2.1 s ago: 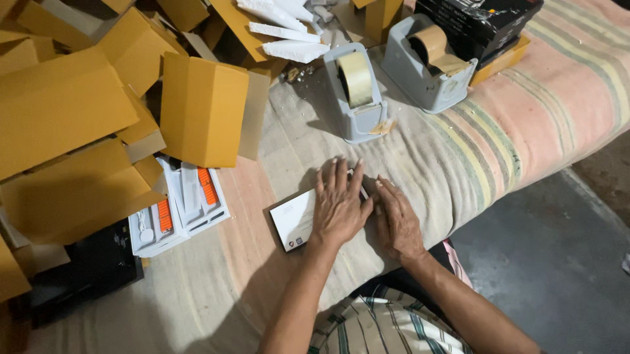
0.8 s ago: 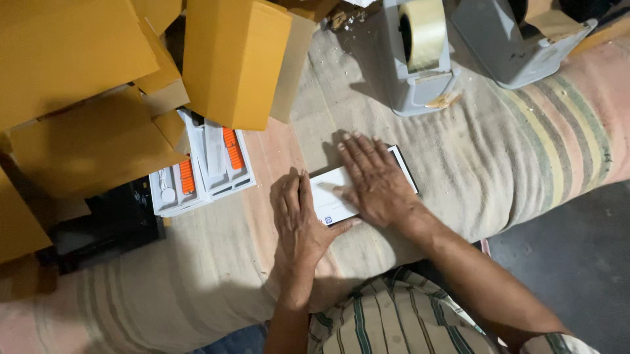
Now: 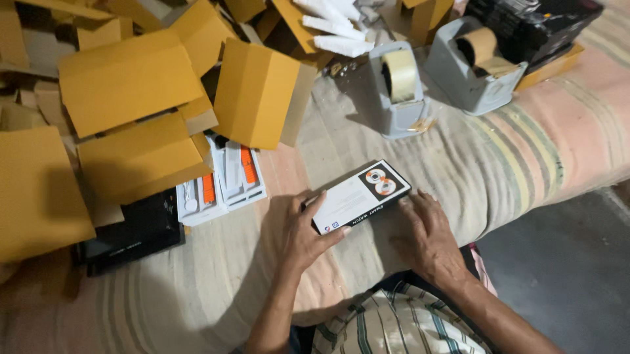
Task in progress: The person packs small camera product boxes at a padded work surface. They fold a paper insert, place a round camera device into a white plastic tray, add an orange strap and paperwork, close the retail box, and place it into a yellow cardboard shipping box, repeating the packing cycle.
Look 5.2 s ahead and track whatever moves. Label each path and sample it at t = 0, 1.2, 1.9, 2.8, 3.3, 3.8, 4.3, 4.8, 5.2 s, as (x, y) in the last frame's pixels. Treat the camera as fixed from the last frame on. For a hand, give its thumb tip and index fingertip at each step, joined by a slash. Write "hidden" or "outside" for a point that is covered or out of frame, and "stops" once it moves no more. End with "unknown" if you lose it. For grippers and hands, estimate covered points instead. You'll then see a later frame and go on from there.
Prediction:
black and white smartwatch retail box: (356, 198) (373, 204) (404, 183) outside hidden hidden hidden hidden hidden
white plastic tray: (239, 172) (239, 172) (239, 172) (239, 172) (239, 172) (239, 172) (236, 172) (265, 198) (336, 184)
smartwatch body: hidden hidden hidden hidden hidden hidden hidden (244, 175) (317, 160)
orange watch strap: (248, 164) (248, 164) (248, 164) (248, 164) (248, 164) (248, 164) (248, 164) (273, 196) (342, 186)
left hand: (344, 232)/(322, 194) (347, 209)/(347, 199) (380, 205)/(373, 185) (374, 200)/(355, 178) (369, 203)/(349, 181) (363, 202)/(350, 186) (252, 199)/(248, 186) (290, 233)/(289, 226) (362, 224)/(356, 218)
right hand: (392, 242)/(401, 200) (389, 237)/(406, 179) (424, 239)/(450, 181) (511, 37)/outside unknown

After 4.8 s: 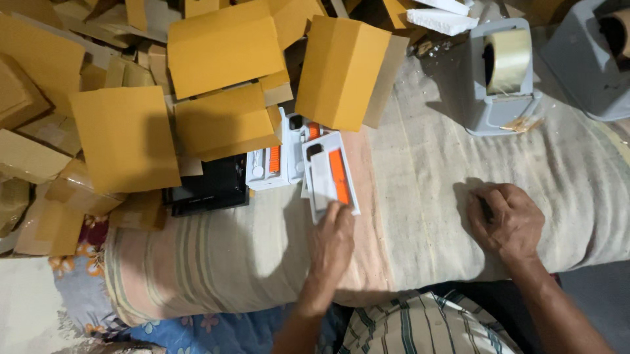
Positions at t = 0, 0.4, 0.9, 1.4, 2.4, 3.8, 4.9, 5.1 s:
white plastic tray: (330, 177) (408, 175) (415, 149) (433, 140) (383, 185) (389, 186) stops
smartwatch body: (314, 151) (394, 147) hidden hidden (428, 121) stops
orange watch strap: (339, 176) (415, 178) hidden hidden (425, 159) stops
yellow cardboard shipping box: (345, 74) (345, 74) (345, 74) (345, 74) (345, 74) (430, 51) (144, 58) (144, 58)
left hand: (349, 216)/(350, 209) (430, 224)/(426, 216) (405, 214)/(373, 192) (465, 156)/(422, 119) (365, 187)/(374, 177) (350, 89)/(351, 49) (184, 95)/(138, 74) (322, 188)/(296, 164)
right hand: (472, 200)/(477, 196) (475, 201)/(480, 193) (486, 198)/(489, 191) (483, 201)/(487, 192) (485, 201)/(489, 191) (477, 206)/(480, 192) stops

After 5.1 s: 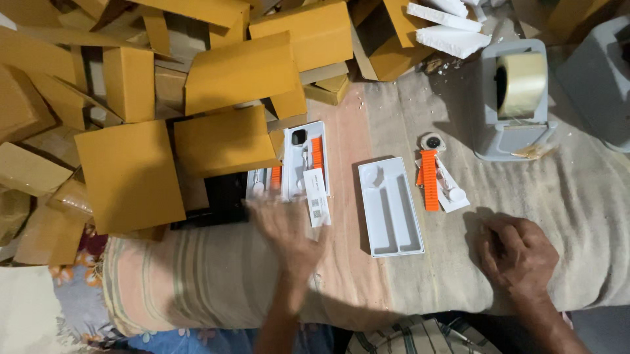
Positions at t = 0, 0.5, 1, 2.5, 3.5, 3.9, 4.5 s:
orange watch strap: (429, 180) (429, 180) (429, 180) (443, 170) (485, 189) stops
white paper leaflet with QR codes: (451, 199) (451, 199) (451, 199) (451, 199) (451, 199) (436, 174) (449, 203)
white paper leaflet with QR codes: (316, 198) (302, 168) stops
left hand: (322, 210)/(296, 186) (338, 197)/(321, 174) (394, 254)/(367, 222) (393, 248)/(376, 224) (392, 249)/(376, 224) (393, 247)/(376, 224) (394, 247)/(362, 217)
right hand: (483, 230)/(489, 222) (487, 230)/(493, 224) (483, 215)/(489, 207) (445, 181)/(449, 161) (503, 195)/(510, 188) (440, 196)/(452, 174) (424, 158)/(428, 134)

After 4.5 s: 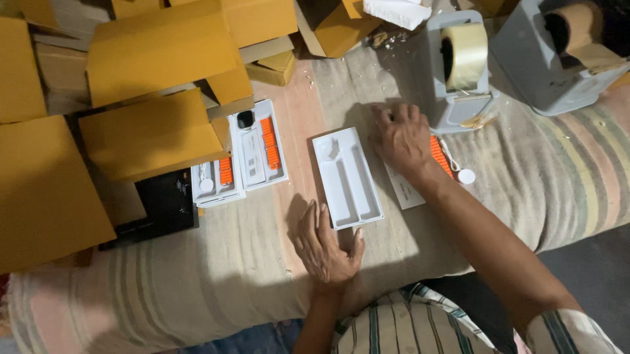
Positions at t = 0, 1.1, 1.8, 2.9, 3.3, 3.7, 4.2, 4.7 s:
smartwatch body: (387, 115) (428, 209) (377, 234) (394, 232) (408, 235) (404, 243) (397, 244) (395, 243)
left hand: (359, 228)/(323, 204) (367, 244)/(380, 224) (330, 230)/(370, 215) (355, 250)/(380, 212) (412, 264)/(391, 223) (413, 260)/(395, 224) (408, 256)/(389, 224) (403, 261)/(391, 230)
right hand: (377, 135)/(379, 110) (500, 190)/(423, 178) (473, 218)/(469, 203) (401, 251)/(399, 222) (429, 237)/(406, 235) (420, 242)/(395, 234) (425, 240)/(391, 240) (409, 247)/(392, 239)

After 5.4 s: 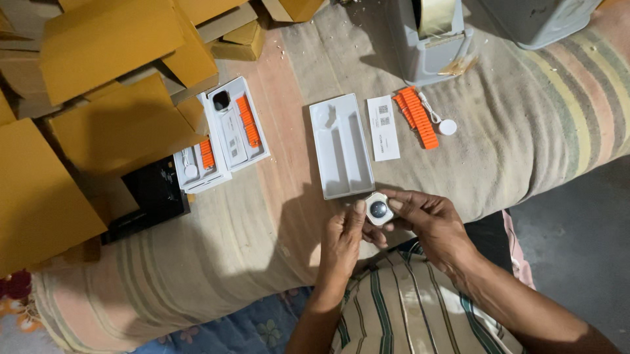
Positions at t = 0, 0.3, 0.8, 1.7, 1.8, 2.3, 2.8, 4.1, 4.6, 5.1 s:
smartwatch body: (378, 208) (376, 208) (376, 203) (316, 125) (319, 120) (313, 124) (316, 122) (316, 108) stops
left hand: (358, 203)/(379, 214) (360, 198)/(372, 211) (382, 224)/(356, 190) (326, 138)/(315, 109) (327, 133)/(318, 104) (321, 137)/(310, 112) (326, 137)/(308, 104) (325, 124)/(310, 96) (309, 114)/(297, 92) (324, 102)/(306, 102)
right hand: (396, 204)/(384, 195) (397, 208)/(383, 195) (398, 203)/(384, 194) (360, 207)/(350, 188) (365, 208)/(356, 192) (361, 203)/(351, 189) (359, 203)/(351, 188) (361, 184)/(357, 162) (364, 189)/(359, 163) (367, 189)/(362, 164)

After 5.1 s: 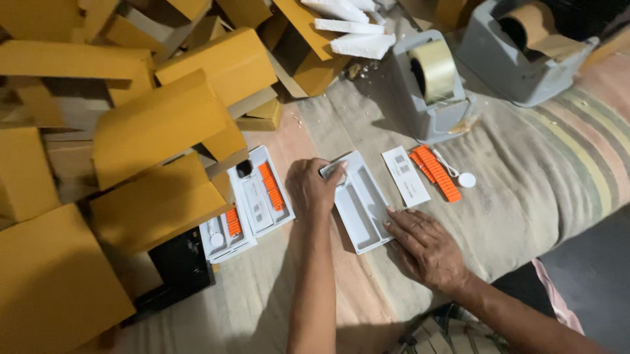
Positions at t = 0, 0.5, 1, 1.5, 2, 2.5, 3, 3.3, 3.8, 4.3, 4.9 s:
strip of clear tape: hidden hidden hidden hidden hidden hidden hidden hidden (455, 104) (445, 135) (462, 133)
left hand: (342, 165)/(325, 167) (337, 158)/(325, 164) (358, 162)/(334, 153) (363, 140)/(336, 122) (382, 193)/(352, 166) (362, 215)/(333, 196) (389, 238)/(370, 211) (445, 177)/(448, 166) (447, 144)/(451, 131) (422, 143)/(441, 134) (452, 121)/(453, 126)
right hand: (395, 247)/(389, 223) (402, 242)/(392, 222) (397, 250)/(391, 225) (394, 251)/(392, 229) (393, 252)/(390, 230) (416, 246)/(407, 226) (510, 152)/(507, 145) (471, 90)/(480, 77) (452, 94)/(467, 71) (461, 129)/(474, 117) (458, 140)/(472, 133)

